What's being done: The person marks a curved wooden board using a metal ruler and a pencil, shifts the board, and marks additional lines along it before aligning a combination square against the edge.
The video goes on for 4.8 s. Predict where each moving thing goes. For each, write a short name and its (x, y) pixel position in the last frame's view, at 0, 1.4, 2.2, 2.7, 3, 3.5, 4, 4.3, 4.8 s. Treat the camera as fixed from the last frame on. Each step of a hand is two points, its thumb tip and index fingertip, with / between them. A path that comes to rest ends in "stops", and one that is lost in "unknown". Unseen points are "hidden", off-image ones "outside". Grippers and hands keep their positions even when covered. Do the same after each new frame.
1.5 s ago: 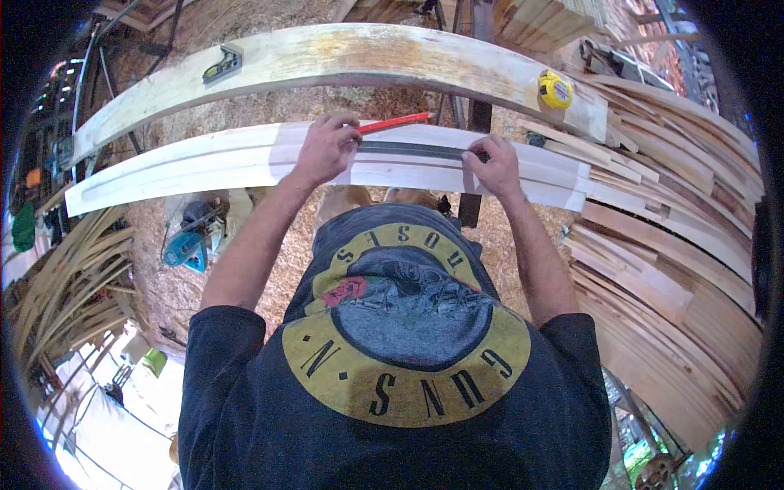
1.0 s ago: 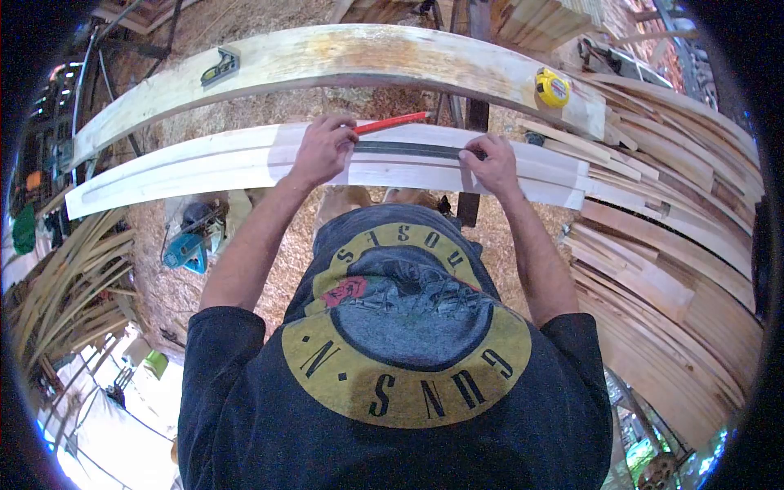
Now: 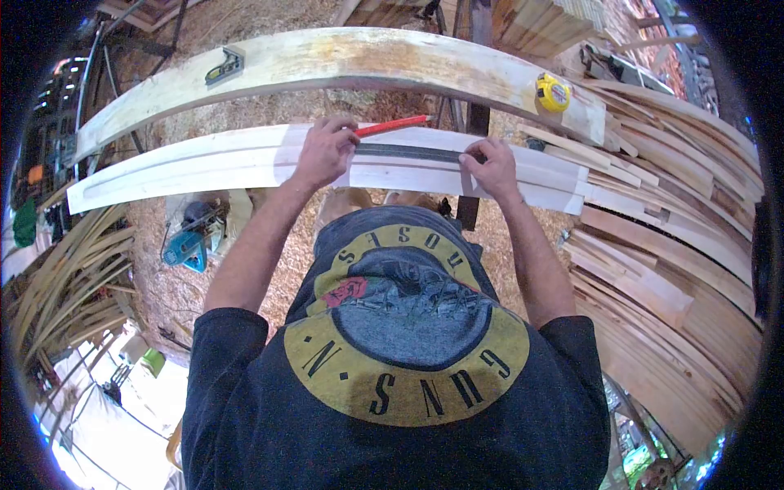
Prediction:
metal ruler: (402, 151) (403, 151) (317, 132) (247, 164) (234, 168) (198, 152) (202, 140) stops
red carpenter pencil: (387, 126) (390, 126) (390, 124) (386, 132) (457, 122) (502, 160) (467, 141) stops
left hand: (350, 148)/(354, 143) (348, 146)/(355, 141) (310, 126)/(326, 118) (253, 156)/(254, 165) (246, 164)/(237, 175) (204, 147)/(201, 141) (207, 143)/(206, 130) stops
right hand: (463, 159)/(471, 154) (464, 159)/(471, 155) (383, 153)/(389, 148) (403, 132)/(398, 121) (459, 129)/(460, 123) (493, 137)/(495, 131) (464, 127)/(473, 120) stops

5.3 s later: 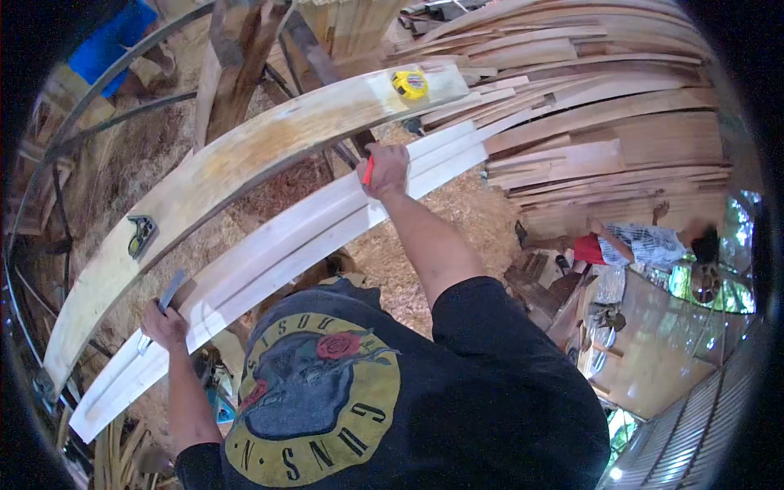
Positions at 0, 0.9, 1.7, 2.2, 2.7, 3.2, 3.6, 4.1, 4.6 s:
metal ruler: (162, 307) (162, 308) (161, 308) (162, 307) (162, 308) (162, 308) (160, 307) (272, 243) (429, 200)
red carpenter pencil: (369, 169) (368, 169) (369, 169) (369, 168) (369, 169) (369, 169) (368, 169) (454, 171) (484, 162)
left hand: (164, 309)/(157, 302) (163, 308)/(158, 304) (164, 308)/(159, 305) (164, 308)/(158, 303) (164, 308)/(158, 302) (164, 308)/(158, 302) (162, 308)/(155, 301) (281, 243)/(271, 237) (444, 200)/(435, 194)
right hand: (364, 162)/(369, 149) (362, 165)/(370, 148) (363, 164)/(369, 148) (365, 162)/(369, 147) (365, 162)/(370, 148) (364, 163)/(369, 148) (364, 163)/(369, 148) (437, 159)/(431, 148) (473, 172)/(465, 174)

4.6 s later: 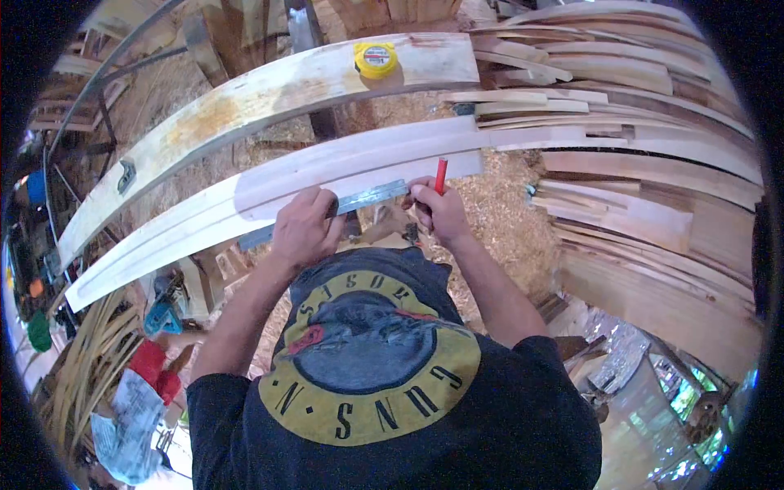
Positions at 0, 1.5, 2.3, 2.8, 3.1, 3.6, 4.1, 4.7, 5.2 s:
metal ruler: (323, 211) (397, 168) (399, 166) (400, 168) (401, 168) (400, 170) (400, 166) (411, 164) (410, 166)
red carpenter pencil: (441, 179) (481, 154) (479, 155) (492, 156) (528, 167) (508, 158) (481, 152) (508, 150) (509, 152)
left hand: (339, 216)/(329, 207) (360, 185)/(370, 171) (362, 183)/(373, 170) (363, 185)/(376, 168) (364, 186)/(377, 168) (361, 186)/(374, 168) (359, 183)/(373, 168) (362, 180)/(370, 167) (360, 179)/(358, 156)
right hand: (415, 188)/(407, 188) (462, 158)/(459, 165) (462, 159)/(458, 167) (478, 155)/(471, 161) (532, 152)/(507, 151) (486, 153)/(489, 148) (468, 159)/(469, 158) (482, 157)/(482, 151) (484, 158)/(485, 152)

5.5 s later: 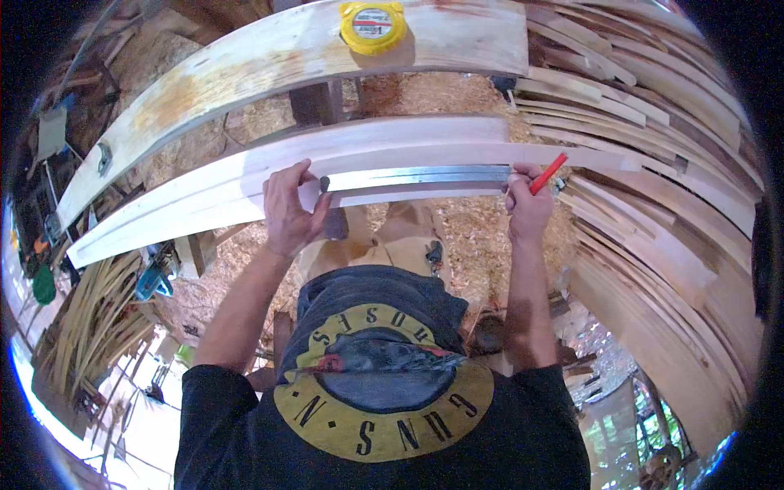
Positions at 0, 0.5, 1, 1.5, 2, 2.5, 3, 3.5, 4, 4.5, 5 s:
metal ruler: (404, 176) (412, 176) (421, 179) (423, 175) (426, 174) (421, 178) (308, 196) (241, 247) (134, 259) (113, 237) (120, 220)
red carpenter pencil: (546, 175) (545, 174) (548, 188) (540, 174) (529, 173) (525, 179) (543, 181) (425, 141) (245, 183) (201, 198) (287, 180)
left hand: (325, 193)/(307, 159) (322, 194)/(320, 181) (322, 191)/(321, 179) (340, 189)/(347, 173) (344, 187)/(353, 170) (345, 191)/(355, 170) (281, 230)/(279, 228) (242, 268)/(249, 266) (141, 270)/(146, 267) (116, 238)/(118, 239) (126, 229)/(123, 224)
right hand: (513, 174)/(515, 164) (512, 176)/(513, 167) (515, 182)/(518, 169) (509, 178)/(509, 168) (505, 175)/(505, 168) (497, 182)/(500, 173) (511, 183)/(500, 174) (404, 161)/(396, 154) (249, 198)/(250, 186) (209, 210)/(204, 197) (271, 188)/(288, 175)

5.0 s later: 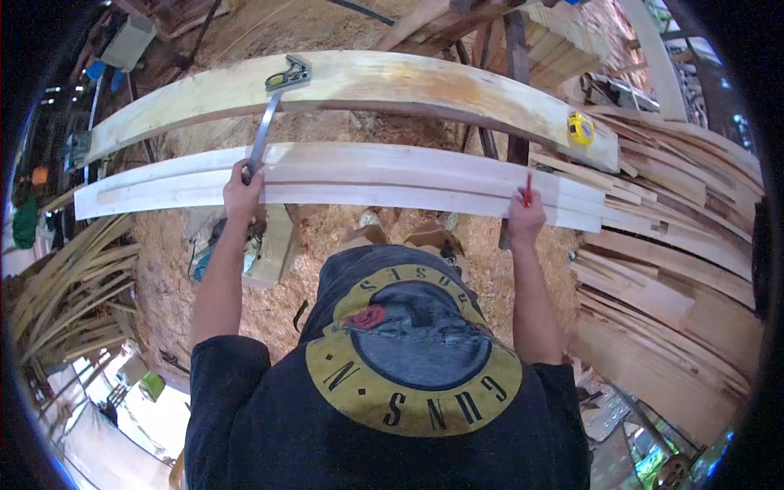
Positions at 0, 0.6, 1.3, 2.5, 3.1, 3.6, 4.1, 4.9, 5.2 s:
red carpenter pencil: (528, 190) (542, 197) stops
right hand: (514, 191)/(521, 188) (525, 207)/(528, 212) stops

